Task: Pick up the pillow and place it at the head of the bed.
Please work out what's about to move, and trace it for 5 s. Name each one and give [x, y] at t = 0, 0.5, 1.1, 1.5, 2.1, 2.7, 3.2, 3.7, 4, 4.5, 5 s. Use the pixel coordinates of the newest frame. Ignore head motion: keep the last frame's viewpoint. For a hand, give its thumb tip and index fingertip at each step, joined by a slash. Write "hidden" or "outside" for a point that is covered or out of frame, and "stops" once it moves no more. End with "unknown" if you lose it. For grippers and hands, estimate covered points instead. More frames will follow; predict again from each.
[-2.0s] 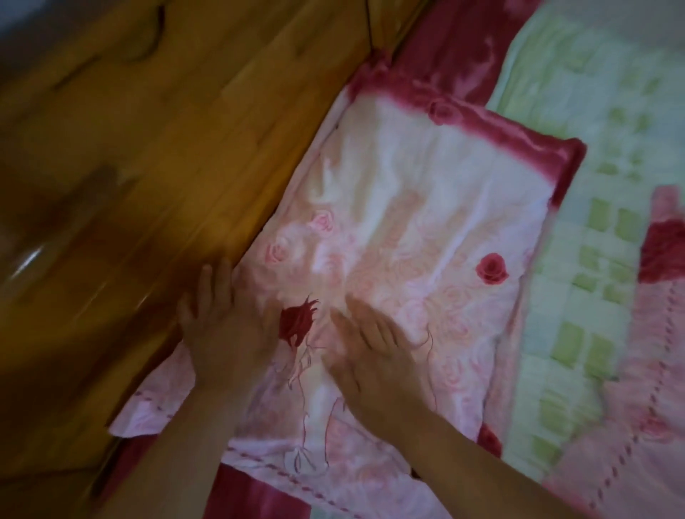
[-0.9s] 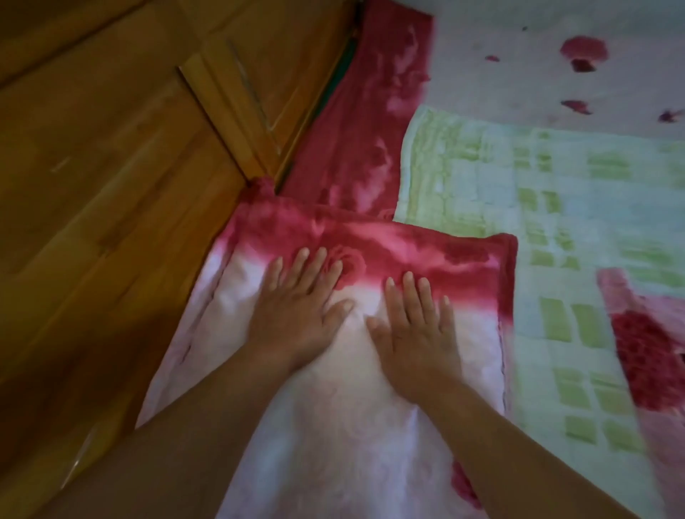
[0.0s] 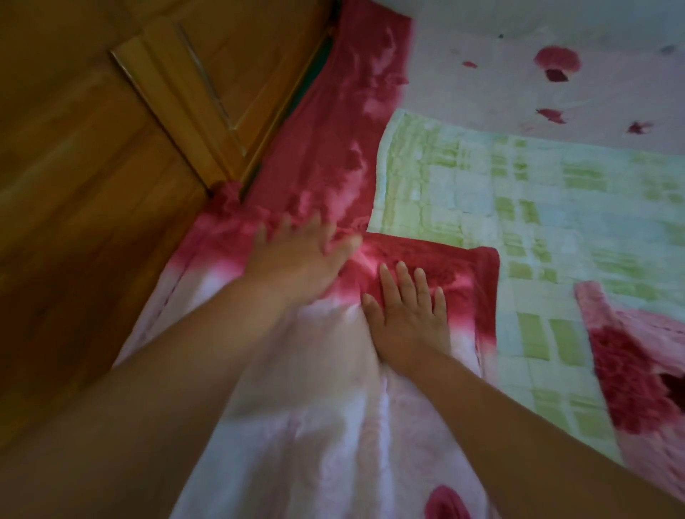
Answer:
left hand: [352, 237]/[335, 213] [290, 269]/[276, 235] [292, 274]/[280, 236] [297, 275]/[283, 237] [350, 216]/[341, 199] [306, 258]/[292, 238] [273, 294]/[251, 246] [196, 474]/[186, 381] outside/[122, 472] outside unknown
right hand: [368, 291]/[385, 259] [389, 223]/[413, 179] [444, 231]/[475, 204] [362, 287]/[385, 253] [358, 302]/[373, 271] [356, 300]/[372, 265] [350, 322]/[378, 272] [338, 498]/[353, 395] outside/[340, 483] outside unknown

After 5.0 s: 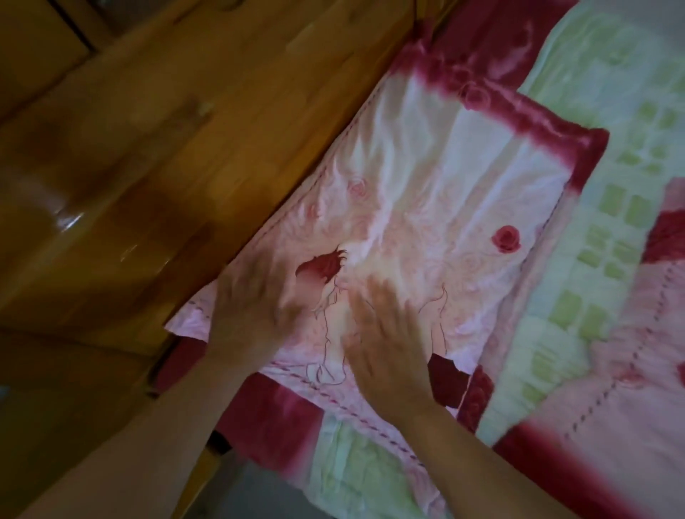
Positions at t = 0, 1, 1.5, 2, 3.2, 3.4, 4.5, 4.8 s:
pink rose-patterned pillow with a red band: [634, 401] [634, 401] [634, 401] [634, 401] outside outside outside outside
left hand: [306, 296]/[281, 249] [326, 287]/[309, 261] [525, 238]/[486, 227] outside/[664, 388] outside/[616, 415] outside/[612, 414] unknown
right hand: [349, 332]/[359, 286] [402, 355]/[408, 315] [562, 328]/[554, 290] outside outside outside unknown

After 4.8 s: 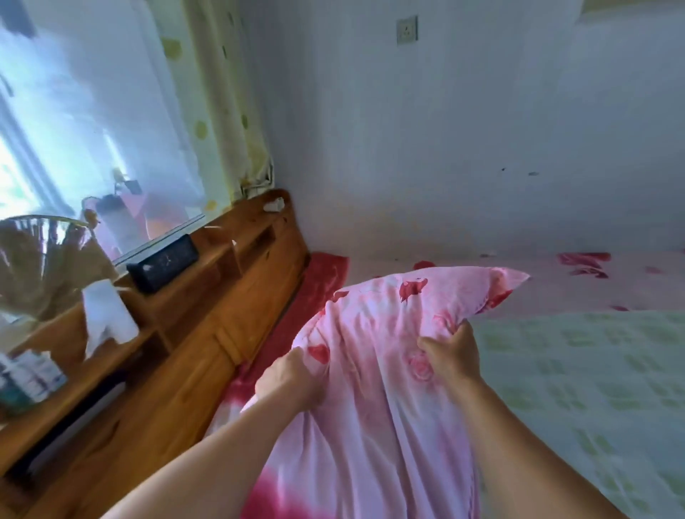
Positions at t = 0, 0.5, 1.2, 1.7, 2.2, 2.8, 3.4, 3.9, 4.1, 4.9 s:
pink rose-patterned pillow with a red band: [375, 401] [333, 320] [329, 255] [339, 242] [303, 252] [320, 250] [316, 273] [313, 287] [311, 289] [314, 316]
left hand: [321, 362]/[307, 357] [293, 273]/[285, 278] [296, 202]/[288, 215] [299, 188]/[291, 205] [264, 213]/[261, 223] [289, 210]/[285, 219] [285, 245]/[276, 248] [281, 261]/[275, 264] [280, 269]/[266, 264] [279, 344]/[275, 346]
right hand: [422, 338]/[450, 324] [369, 258]/[391, 253] [366, 184]/[386, 173] [368, 176]/[383, 170] [323, 193]/[333, 189] [344, 197]/[355, 193] [335, 229]/[342, 225] [331, 240]/[341, 236] [328, 242]/[345, 237] [316, 338]/[318, 331]

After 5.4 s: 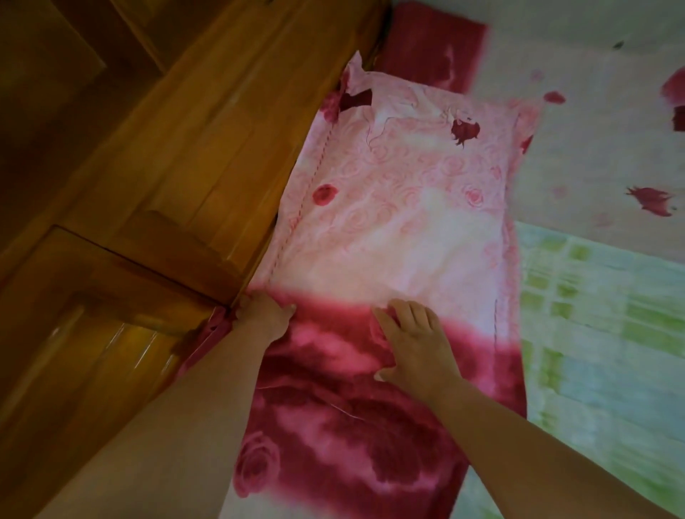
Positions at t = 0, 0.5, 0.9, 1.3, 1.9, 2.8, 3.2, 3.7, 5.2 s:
pink rose-patterned pillow with a red band: [391, 251] [389, 249] [376, 249] [380, 244] [380, 244] [380, 244] [381, 226] [384, 234] [384, 234]
left hand: [293, 303]/[251, 294] [274, 255]/[268, 243] [331, 255]/[314, 222] [425, 228]/[404, 192] [437, 248]/[413, 201] [402, 121]/[386, 105] [360, 103]/[355, 101] [440, 155]/[421, 127] [440, 156]/[420, 126]
right hand: [377, 395]/[382, 320] [367, 317]/[369, 313] [416, 273]/[408, 268] [458, 235]/[486, 217] [488, 168]/[503, 194] [481, 188]/[513, 180] [483, 183]/[516, 176] [484, 176]/[515, 173] [457, 112]/[466, 101]

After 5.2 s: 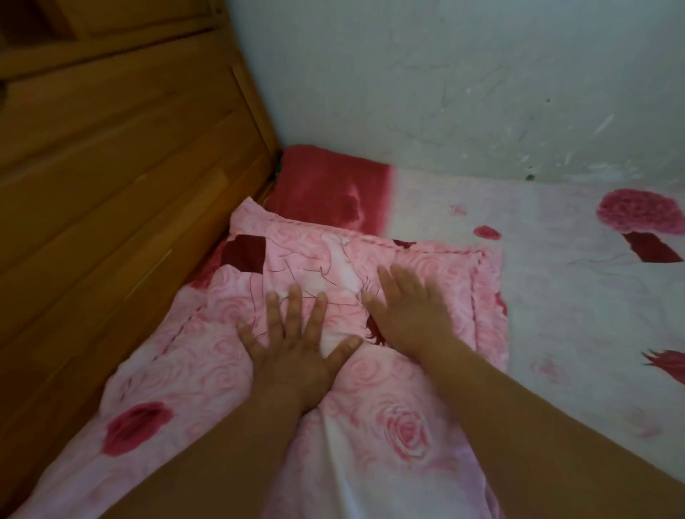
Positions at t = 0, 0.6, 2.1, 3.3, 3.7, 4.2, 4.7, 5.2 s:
left hand: [356, 334]/[319, 287] [348, 227]/[326, 177] [319, 429]/[325, 374] outside outside outside outside outside
right hand: [368, 266]/[382, 247] [373, 298]/[390, 266] [323, 432]/[341, 373] outside outside outside unknown

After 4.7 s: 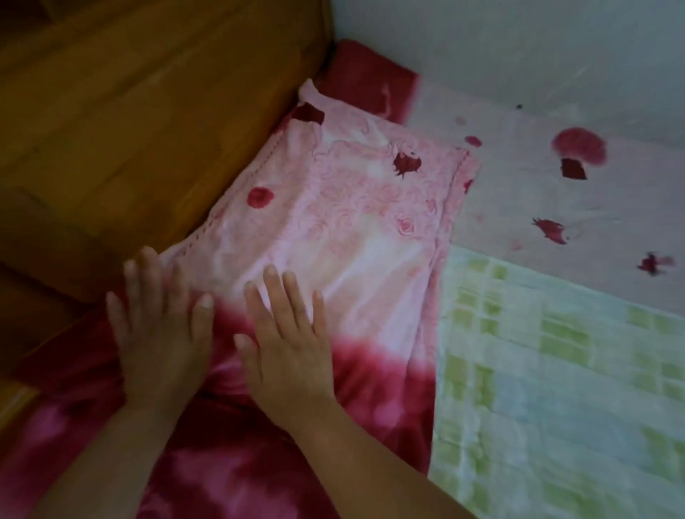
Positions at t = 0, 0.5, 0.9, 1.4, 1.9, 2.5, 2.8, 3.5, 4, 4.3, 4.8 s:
left hand: [219, 313]/[196, 295] [257, 296]/[239, 258] [307, 326]/[291, 281] [326, 325]/[315, 293] [290, 268]/[260, 265] [370, 197]/[365, 165] [367, 206]/[356, 182] [352, 217]/[347, 193] [352, 215]/[349, 188] [355, 215]/[350, 190] [324, 256]/[315, 228]
right hand: [246, 341]/[261, 300] [287, 322]/[298, 287] [354, 330]/[369, 292] [353, 326]/[362, 293] [348, 294]/[359, 271] [382, 246]/[404, 233] [404, 200]/[414, 195] [341, 208]/[356, 193] [336, 222]/[350, 207] [340, 220]/[357, 201] [350, 217]/[360, 196]

